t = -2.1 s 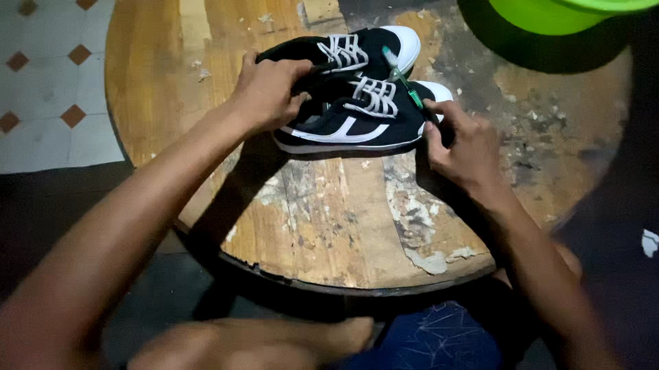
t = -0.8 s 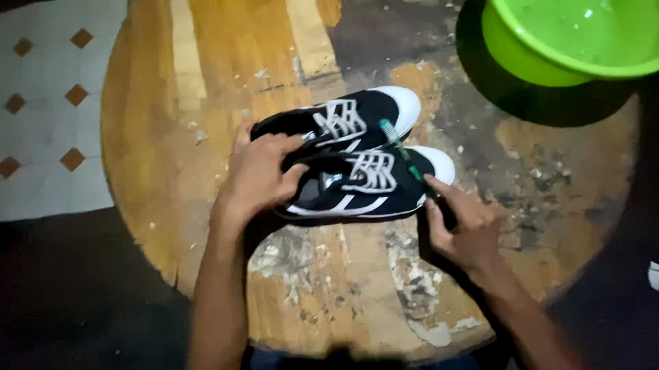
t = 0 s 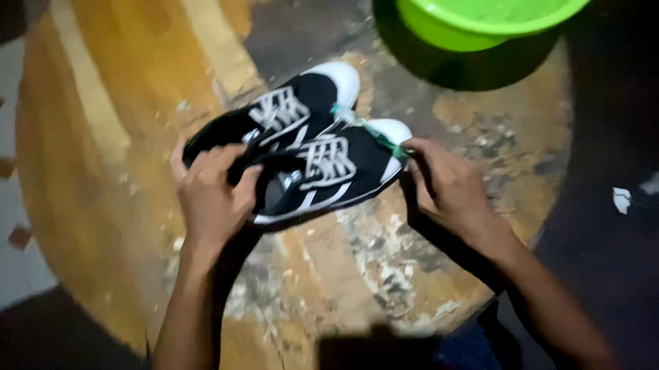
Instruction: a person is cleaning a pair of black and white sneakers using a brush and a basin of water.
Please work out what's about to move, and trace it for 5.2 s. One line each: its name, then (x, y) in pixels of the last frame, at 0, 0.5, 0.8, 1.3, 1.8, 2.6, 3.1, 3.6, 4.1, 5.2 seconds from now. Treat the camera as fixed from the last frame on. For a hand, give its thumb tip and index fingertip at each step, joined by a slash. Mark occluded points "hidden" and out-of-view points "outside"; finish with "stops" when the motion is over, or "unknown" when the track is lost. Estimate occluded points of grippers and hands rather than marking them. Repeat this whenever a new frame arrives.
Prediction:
green toothbrush: (387, 143) (492, 76) (508, 74) (508, 63) (483, 69) (484, 70) (415, 101) (401, 94) (407, 87) (382, 93)
black and white sneaker: (324, 177) (324, 177) (324, 177) (324, 177) (324, 177) (324, 177) (324, 177) (363, 76) (369, 70) (374, 62)
left hand: (257, 171)/(247, 154) (304, 157)/(298, 147) (322, 140)/(316, 132) (335, 124)/(328, 114) (338, 118)/(334, 109) (338, 101)/(335, 95) (339, 88)/(334, 76) (359, 74)/(355, 70) (364, 65)/(361, 64) (361, 63)/(365, 62)
right hand: (412, 161)/(405, 146) (520, 117)/(515, 87) (528, 91)/(515, 70) (521, 73)/(517, 64) (491, 75)/(488, 65) (497, 58)/(496, 64) (430, 115)/(426, 104) (414, 122)/(406, 97) (411, 110)/(410, 98) (398, 101)/(396, 101)

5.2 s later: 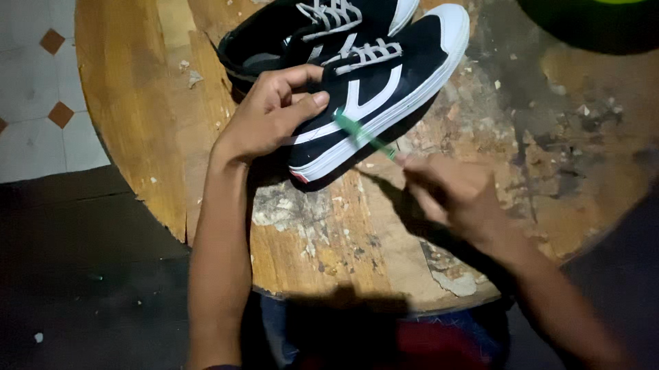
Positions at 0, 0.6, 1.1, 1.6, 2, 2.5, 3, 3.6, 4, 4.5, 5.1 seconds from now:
green toothbrush: (387, 151) (406, 137) (418, 124) (372, 169) (390, 143) (408, 133) (385, 150) (368, 172) (381, 156) (425, 120) (431, 124)
black and white sneaker: (373, 95) (365, 93) (341, 95) (356, 85) (370, 118) (332, 122) (338, 127) (328, 137) (306, 137) (311, 137) (335, 144)
left hand: (328, 99)/(338, 95) (331, 99)/(327, 109) (327, 100)/(332, 103) (325, 100)/(339, 92) (329, 102)/(341, 95) (324, 102)/(339, 98) (323, 103)/(337, 99) (320, 100)/(334, 95) (314, 92)/(326, 89) (318, 94)/(327, 98) (327, 105)/(337, 109)
right hand: (427, 162)/(421, 163) (439, 160)/(437, 151) (419, 168)/(417, 156) (405, 188)/(398, 177) (412, 184)/(409, 175) (422, 177)/(413, 150) (415, 184)/(402, 159) (403, 191)/(387, 167) (414, 176)/(397, 154) (435, 160)/(428, 137) (454, 155)/(445, 123)

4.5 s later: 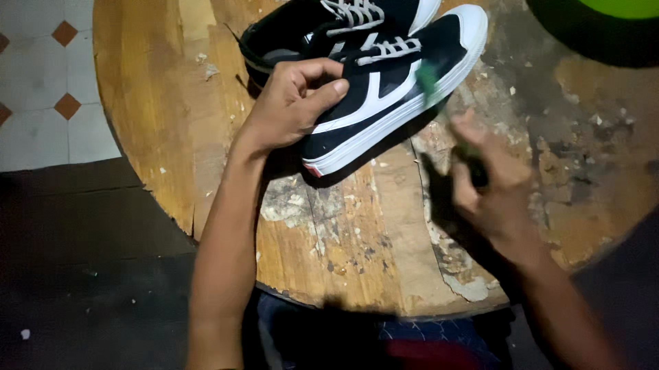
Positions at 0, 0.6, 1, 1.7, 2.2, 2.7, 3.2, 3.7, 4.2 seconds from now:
green toothbrush: (447, 117) (452, 121) (425, 124) (399, 133) (410, 134) (406, 137) (387, 168) (420, 127) (416, 105)
left hand: (345, 83)/(352, 89) (353, 95)/(362, 100) (349, 88)/(350, 104) (351, 90)/(348, 113) (346, 88)/(358, 100) (344, 88)/(356, 96) (345, 89)/(356, 98) (346, 94)/(354, 100) (346, 68)/(359, 68)
right hand: (454, 159)/(449, 134) (474, 154)/(468, 121) (444, 156)/(436, 129) (427, 156)/(420, 129) (423, 173)/(412, 145) (422, 180)/(405, 154) (413, 190)/(403, 170) (426, 172)/(419, 150) (427, 144)/(425, 118)

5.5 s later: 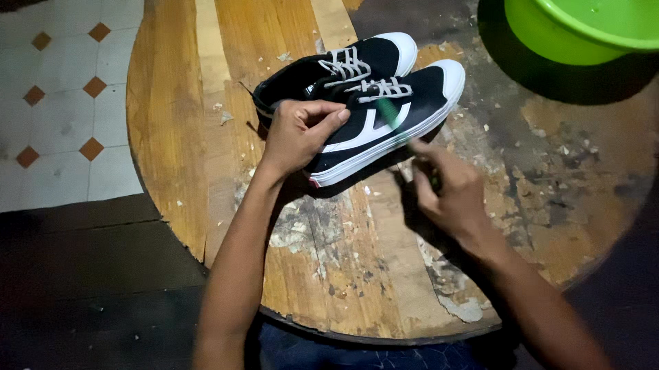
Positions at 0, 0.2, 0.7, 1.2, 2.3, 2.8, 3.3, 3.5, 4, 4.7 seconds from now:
green toothbrush: (408, 141) (373, 171) (405, 144) (376, 175) (395, 155) (449, 129) (477, 111) (474, 107) (464, 102) (419, 143)
left hand: (343, 113)/(351, 108) (342, 114)/(350, 108) (342, 112)/(350, 108) (341, 111)/(349, 108) (343, 112)/(349, 109) (347, 114)/(351, 111) (362, 136)/(355, 121) (364, 137)/(358, 125) (363, 140)/(357, 128) (350, 121)/(348, 115)
right hand: (409, 182)/(402, 163) (394, 190)/(387, 173) (407, 184)/(401, 168) (395, 193)/(387, 177) (411, 186)/(403, 170) (458, 157)/(453, 138) (485, 143)/(474, 114) (483, 138)/(470, 112) (471, 128)/(459, 105) (431, 174)/(419, 146)

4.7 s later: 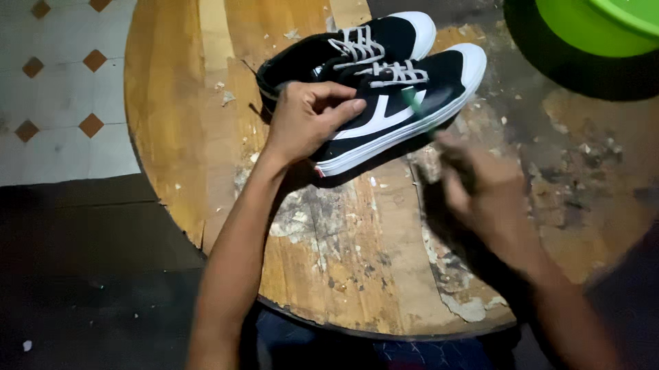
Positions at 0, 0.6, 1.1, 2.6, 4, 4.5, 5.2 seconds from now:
green toothbrush: (433, 134) (407, 139) (373, 167) (408, 143) (403, 137) (414, 143) (452, 120)
left hand: (361, 107)/(359, 100) (355, 97)/(360, 94) (350, 96)/(354, 93) (348, 93)/(351, 95) (346, 100)/(352, 108) (352, 98)/(354, 106) (354, 100)/(356, 104)
right hand: (445, 168)/(434, 137) (413, 177)/(405, 154) (387, 195)/(381, 178) (429, 168)/(427, 149) (400, 166)/(396, 144) (422, 163)/(428, 136) (470, 152)/(467, 128)

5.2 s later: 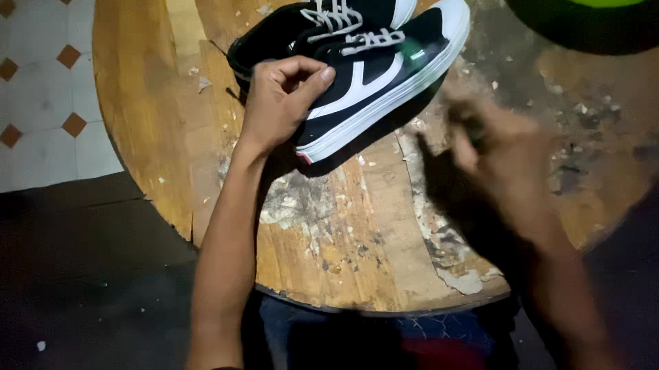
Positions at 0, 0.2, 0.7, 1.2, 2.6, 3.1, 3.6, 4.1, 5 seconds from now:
green toothbrush: (439, 87) (419, 103) (414, 98) (374, 136) (379, 123) (346, 153) (343, 158) (387, 109) (399, 95)
left hand: (332, 72)/(334, 77) (331, 70)/(334, 76) (326, 67)/(331, 71) (327, 69)/(332, 68) (325, 67)/(331, 74) (324, 71)/(329, 74) (324, 74)/(329, 75) (321, 71)/(329, 75) (333, 89)/(341, 85)
right hand: (460, 120)/(455, 95) (449, 135)/(441, 112) (424, 147)/(411, 124) (399, 169)/(384, 140) (385, 156)/(379, 134) (373, 165)/(364, 148) (364, 175)/(357, 153) (394, 146)/(383, 122) (407, 129)/(398, 108)

